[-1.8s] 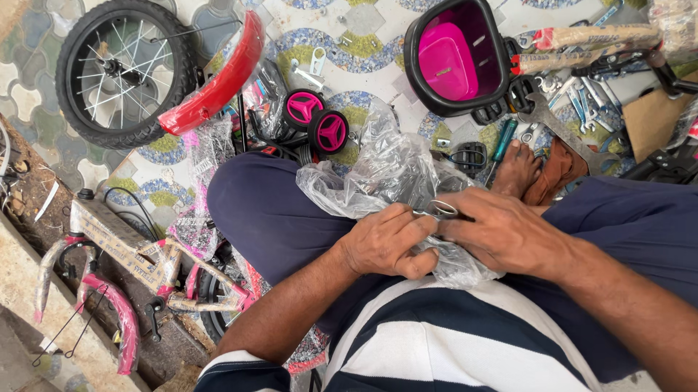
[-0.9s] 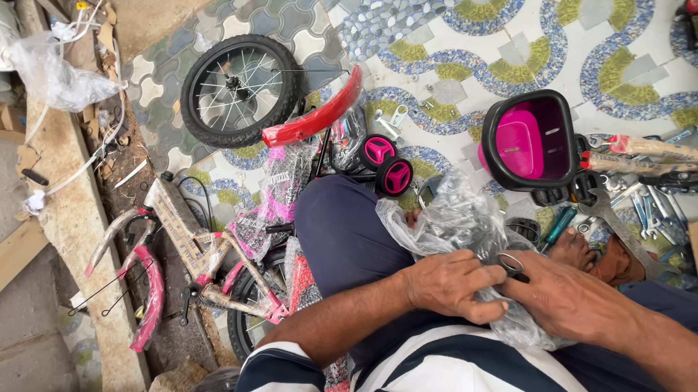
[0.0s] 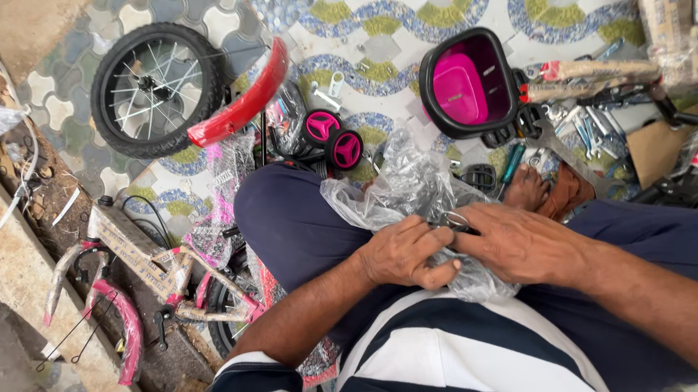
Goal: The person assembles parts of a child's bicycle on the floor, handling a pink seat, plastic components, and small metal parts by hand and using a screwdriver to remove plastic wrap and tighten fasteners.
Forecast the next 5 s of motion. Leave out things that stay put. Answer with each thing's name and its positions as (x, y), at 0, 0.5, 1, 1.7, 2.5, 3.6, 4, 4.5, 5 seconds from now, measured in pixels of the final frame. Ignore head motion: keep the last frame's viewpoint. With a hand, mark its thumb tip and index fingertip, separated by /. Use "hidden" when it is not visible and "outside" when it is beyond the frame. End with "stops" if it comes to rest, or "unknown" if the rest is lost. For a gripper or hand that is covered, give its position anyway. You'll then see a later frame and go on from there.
black basket in clear plastic wrap: (420, 201) (425, 201) (423, 199) (421, 206) (433, 155) stops
small silver bolt: hidden hidden hidden hidden hidden hidden (441, 181) (424, 204) (419, 209)
left hand: (452, 255)/(453, 267) (448, 256)/(456, 247) (444, 257)/(453, 271) (449, 257)/(451, 272) (439, 165)/(430, 142) (409, 58)/(404, 51) (436, 188)/(439, 177) (415, 204)/(424, 197) (410, 207)/(418, 201)
right hand: (475, 254)/(457, 242) (509, 282)/(487, 267) (479, 258)/(458, 242) (474, 257)/(460, 242) (494, 184)/(497, 155) (458, 202)/(456, 177) (452, 182)/(448, 172) (436, 197)/(422, 194) (429, 210)/(413, 203)

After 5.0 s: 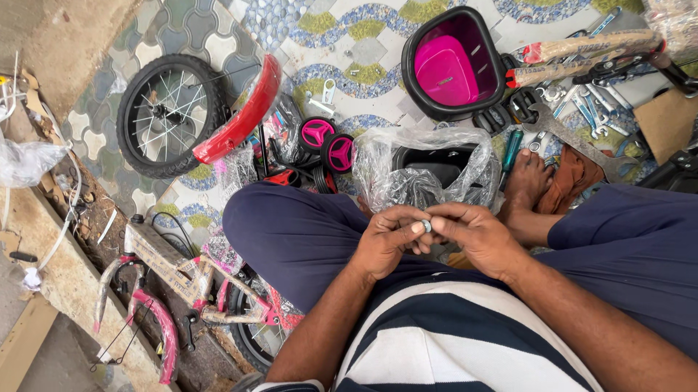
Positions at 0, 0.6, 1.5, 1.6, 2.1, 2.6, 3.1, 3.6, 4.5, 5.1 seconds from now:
black basket in clear plastic wrap: (428, 172) (428, 172) (428, 172) (428, 172) (430, 190) (432, 188) (432, 198) (424, 217) (416, 228) (417, 227)
small silver bolt: (426, 226) (429, 226) (443, 210) (450, 206) (447, 208) (452, 209) (474, 181) (430, 209) (400, 189) hidden
left hand: (417, 225)/(425, 218) (421, 225)/(428, 218) (437, 214)/(431, 203) (439, 201)/(435, 187) (425, 156)/(429, 142) (422, 164)/(432, 141) (407, 168)/(413, 138) (396, 187)/(405, 152) (395, 191)/(404, 152) (393, 193)/(401, 168)
right hand: (436, 227)/(420, 220) (436, 230)/(419, 222) (446, 216)/(442, 206) (456, 206)/(450, 198) (447, 211)/(444, 205) (445, 211)/(443, 204) (477, 190)/(474, 180) (437, 214)/(433, 200) (407, 195)/(404, 190) (402, 191)/(418, 192)

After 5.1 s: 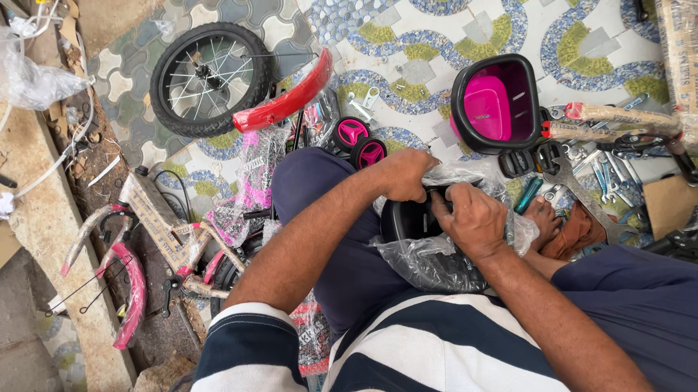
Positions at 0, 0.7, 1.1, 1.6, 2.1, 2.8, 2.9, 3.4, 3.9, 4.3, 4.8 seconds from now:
black basket in clear plastic wrap: (442, 231) (437, 208) (402, 219) (390, 219) (384, 218) (380, 215) (379, 216) (380, 214) (381, 212) (414, 207) (457, 179)
left hand: (421, 197)/(433, 177) (401, 182)/(422, 161) (402, 252)/(412, 239) (397, 260)/(397, 252) (405, 262)/(400, 256) (404, 264)/(402, 259) (408, 261)/(402, 259) (409, 262)/(401, 259) (411, 256)/(404, 255) (425, 240)/(434, 228) (457, 198)/(444, 173)
right hand: (435, 195)/(452, 198) (607, 194)/(612, 192) (586, 219)/(586, 206) (450, 267)/(425, 243) (431, 260)/(419, 247) (426, 257)/(430, 242) (427, 258)/(432, 241) (424, 259)/(424, 241) (425, 255)/(420, 237) (466, 226)/(470, 209) (464, 208)/(474, 202)

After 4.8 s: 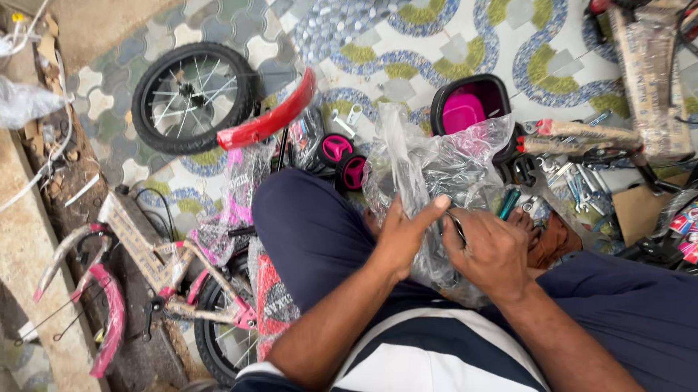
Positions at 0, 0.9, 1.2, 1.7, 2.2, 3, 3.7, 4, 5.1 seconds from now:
black basket in clear plastic wrap: (438, 191) (424, 194) (423, 194) (424, 197) (425, 193) (427, 189) (427, 190) (428, 190) (413, 181)
left hand: (439, 209)/(426, 185) (432, 220)/(433, 207) (428, 223)/(432, 213) (430, 224)/(435, 212) (434, 226)/(431, 214) (437, 231)/(434, 221) (441, 234)/(436, 218) (441, 234)/(436, 218) (433, 222)/(429, 217)
right hand: (447, 219)/(456, 213) (438, 217)/(445, 208) (437, 219)/(443, 211) (440, 222)/(446, 215) (440, 226)/(442, 209) (448, 234)/(451, 227) (452, 240)/(456, 230) (452, 236)/(458, 229) (439, 216)/(445, 217)

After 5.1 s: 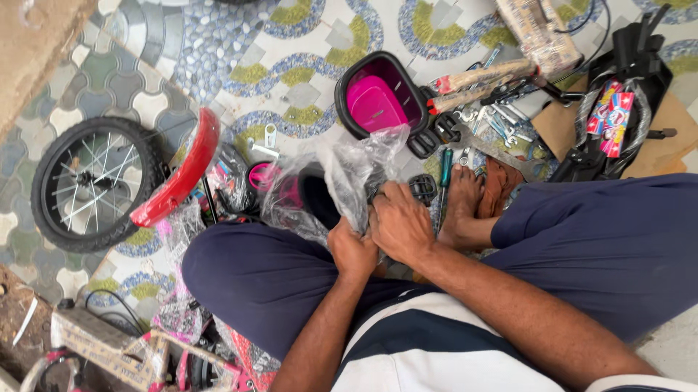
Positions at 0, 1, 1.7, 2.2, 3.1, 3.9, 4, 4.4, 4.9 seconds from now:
black basket in clear plastic wrap: (336, 187) (338, 187) (334, 187) (332, 186) (310, 180) (288, 170) (286, 169) (274, 162) (270, 159)
pink-handled pliers: hidden hidden hidden hidden hidden (389, 223) (389, 226) (421, 222) (356, 177)
left hand: (370, 219)/(364, 215) (371, 218)/(361, 214) (367, 220)/(362, 211) (369, 212)/(363, 213) (329, 205)/(319, 200) (292, 186)/(292, 179) (293, 185)/(292, 178) (301, 181)/(296, 173) (312, 181)/(302, 175)
right hand: (371, 212)/(379, 209) (372, 211)/(379, 205) (371, 211)/(377, 201) (369, 209)/(374, 200) (392, 176)/(394, 167) (390, 249)/(398, 249) (386, 247)/(391, 246) (419, 237)/(412, 237) (397, 196)/(374, 165)

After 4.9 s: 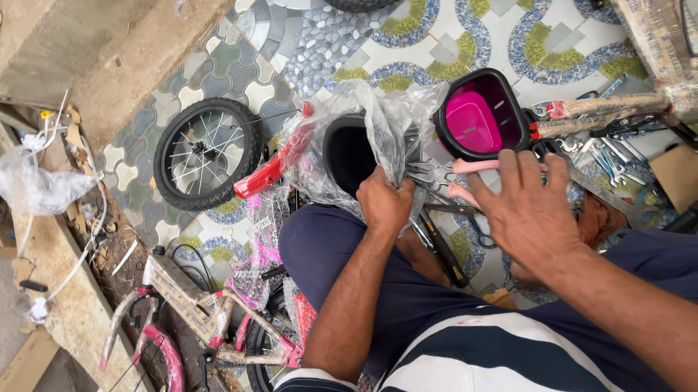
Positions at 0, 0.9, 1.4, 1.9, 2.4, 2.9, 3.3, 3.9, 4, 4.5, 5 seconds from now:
black basket in clear plastic wrap: (369, 150) (368, 149) (368, 149) (366, 150) (367, 147) (367, 148) (363, 150) (402, 158) (402, 159) (401, 154) (381, 141)
pink-handled pliers: (456, 180) (448, 192) (446, 181) (446, 179) (444, 176) (443, 175) (441, 176) (484, 211) (475, 209) (455, 217) (453, 212)
left hand: (404, 177)/(395, 171) (405, 184)/(396, 172) (404, 182)/(394, 173) (401, 178)/(393, 173) (401, 177)/(392, 171) (402, 179)/(393, 172) (398, 176)/(388, 172) (397, 171)/(397, 161) (398, 172)/(399, 162) (401, 174)/(398, 162) (391, 164)/(381, 157)
right hand: (497, 206)/(477, 171) (455, 219)/(451, 190) (487, 222)/(484, 198) (466, 215)/(475, 194) (522, 244)/(502, 190) (478, 198)/(492, 187) (494, 216)/(485, 185) (508, 258)/(503, 210) (494, 245)/(489, 209) (456, 244)/(467, 242) (464, 241)/(467, 213)

